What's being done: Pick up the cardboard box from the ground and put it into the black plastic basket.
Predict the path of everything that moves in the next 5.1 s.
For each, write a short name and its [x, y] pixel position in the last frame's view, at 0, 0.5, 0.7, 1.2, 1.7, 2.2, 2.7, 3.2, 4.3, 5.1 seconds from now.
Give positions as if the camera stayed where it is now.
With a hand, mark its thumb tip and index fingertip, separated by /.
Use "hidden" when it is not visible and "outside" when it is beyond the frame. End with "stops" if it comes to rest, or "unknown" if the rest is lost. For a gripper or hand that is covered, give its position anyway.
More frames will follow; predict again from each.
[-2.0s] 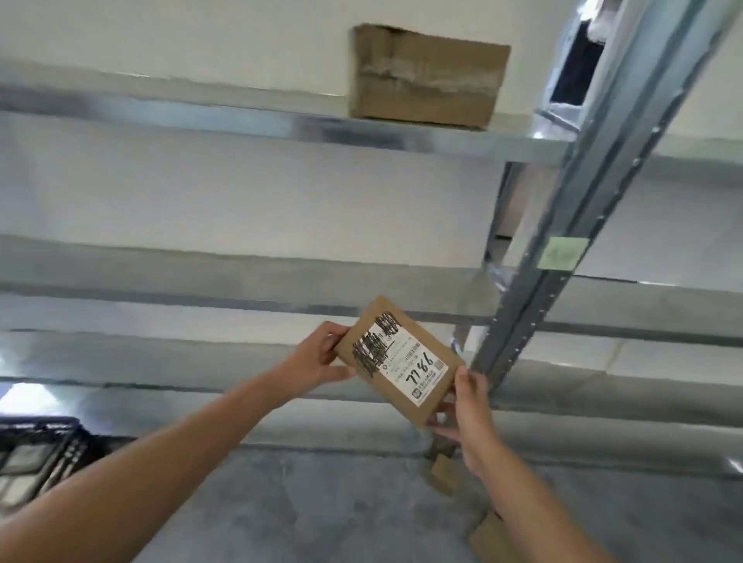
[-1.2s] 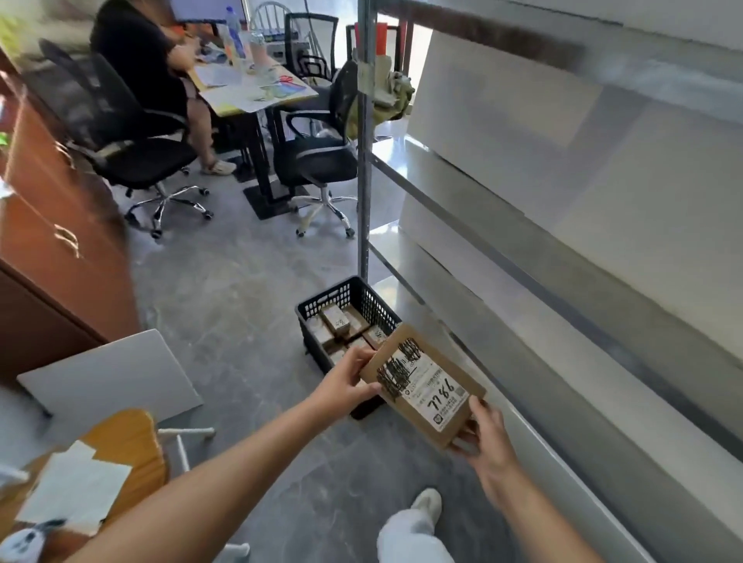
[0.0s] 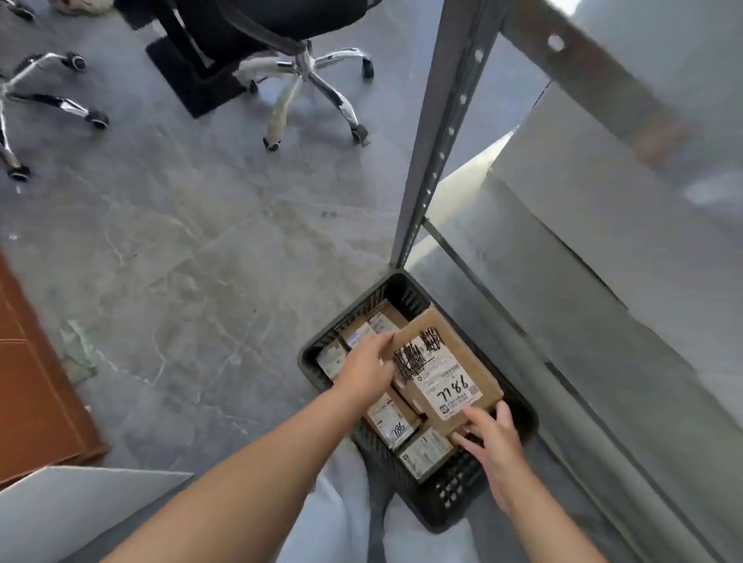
cardboard box with scribbled label marked 7786: [441, 370] [405, 323] stops
left hand: [392, 358]/[397, 329] [379, 321]/[372, 307] [371, 332]/[369, 306] [380, 313]/[380, 305] [436, 261]/[427, 191] unknown
right hand: [463, 407]/[474, 392] [425, 344]/[426, 335] [411, 349]/[418, 344] [413, 336]/[422, 329] [495, 298]/[513, 264] unknown

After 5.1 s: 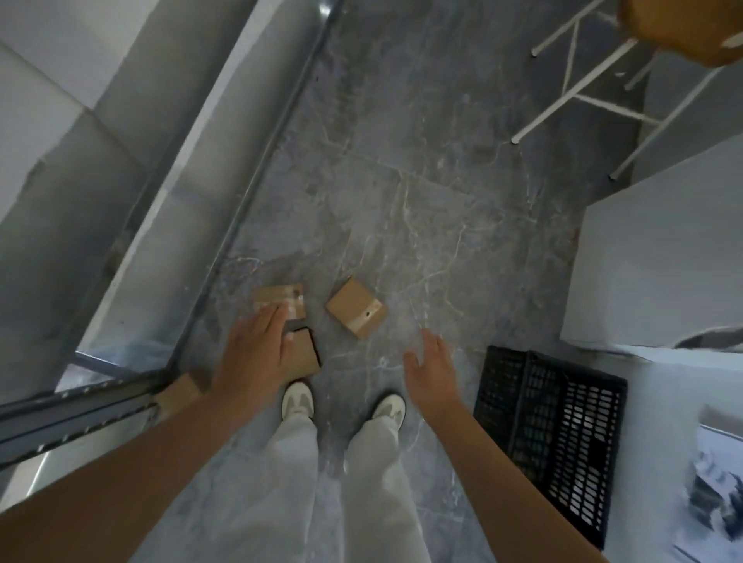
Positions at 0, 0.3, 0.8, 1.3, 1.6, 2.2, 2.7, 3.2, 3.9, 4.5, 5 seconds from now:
cardboard box with blue and white label: [355, 308] [355, 308] [356, 308] [326, 284] [282, 232] hidden hidden hidden hidden hidden outside
left hand: [284, 338]/[280, 312] [317, 319]/[313, 298] [333, 309]/[334, 298] [286, 293]/[291, 272] [193, 261]/[203, 237] unknown
right hand: [410, 351]/[425, 327] [395, 332]/[407, 315] [372, 309]/[384, 309] [366, 261]/[372, 274] [344, 202]/[347, 231] unknown

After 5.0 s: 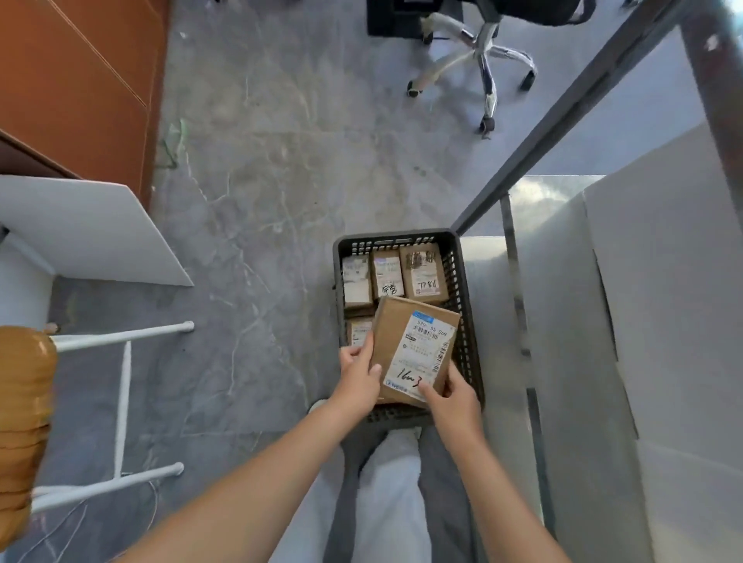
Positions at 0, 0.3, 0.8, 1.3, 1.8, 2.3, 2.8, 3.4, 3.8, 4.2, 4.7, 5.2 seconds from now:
cardboard box with blue and white label: [412, 352] [397, 345] [372, 334] [373, 331] [374, 350] stops
left hand: [377, 363]/[371, 328] [374, 351]/[367, 333] [376, 363]/[364, 342] [371, 341]/[369, 319] [506, 331]/[527, 296] unknown
right hand: [423, 386]/[429, 358] [416, 357]/[415, 343] [377, 352]/[386, 335] [400, 337]/[396, 322] [615, 339]/[646, 292] unknown

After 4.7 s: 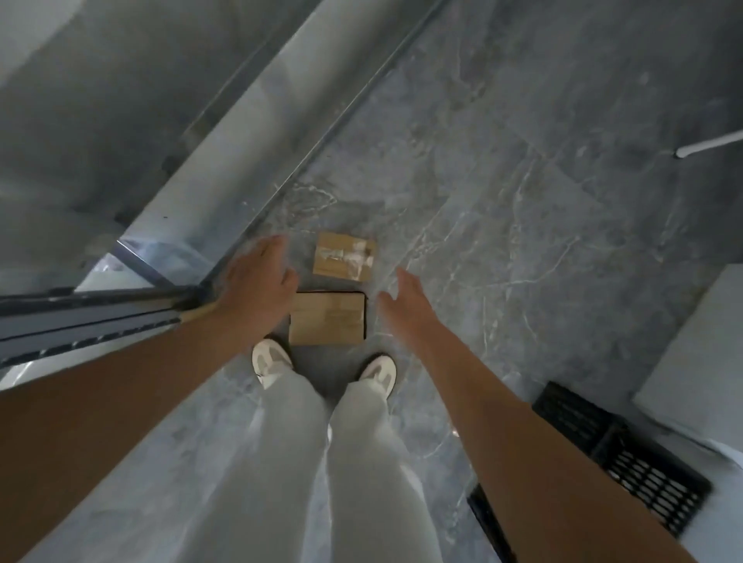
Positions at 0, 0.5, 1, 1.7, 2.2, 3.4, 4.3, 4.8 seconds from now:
taped cardboard box with red stripe: [344, 257] [343, 256] [316, 193] hidden hidden hidden outside outside
left hand: [290, 267]/[287, 243] [318, 261]/[315, 260] [271, 202]/[283, 207] unknown
right hand: [383, 288]/[400, 264] [370, 251]/[368, 256] [361, 179]/[352, 191] unknown

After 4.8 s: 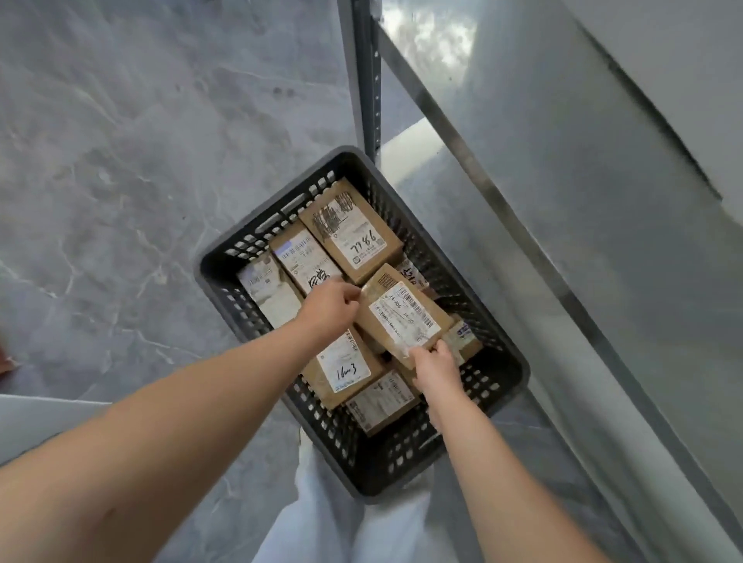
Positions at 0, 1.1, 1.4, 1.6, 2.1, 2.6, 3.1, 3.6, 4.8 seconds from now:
left hand: [353, 298]/[363, 294] [341, 97]/[393, 25] unknown

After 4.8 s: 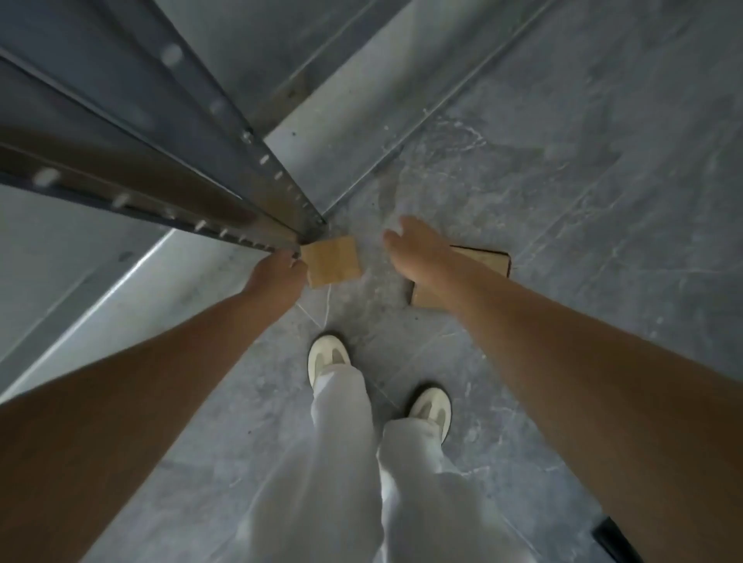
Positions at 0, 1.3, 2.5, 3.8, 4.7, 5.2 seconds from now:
small cardboard box with white numbered label: [331, 261] [523, 454] hidden outside outside outside

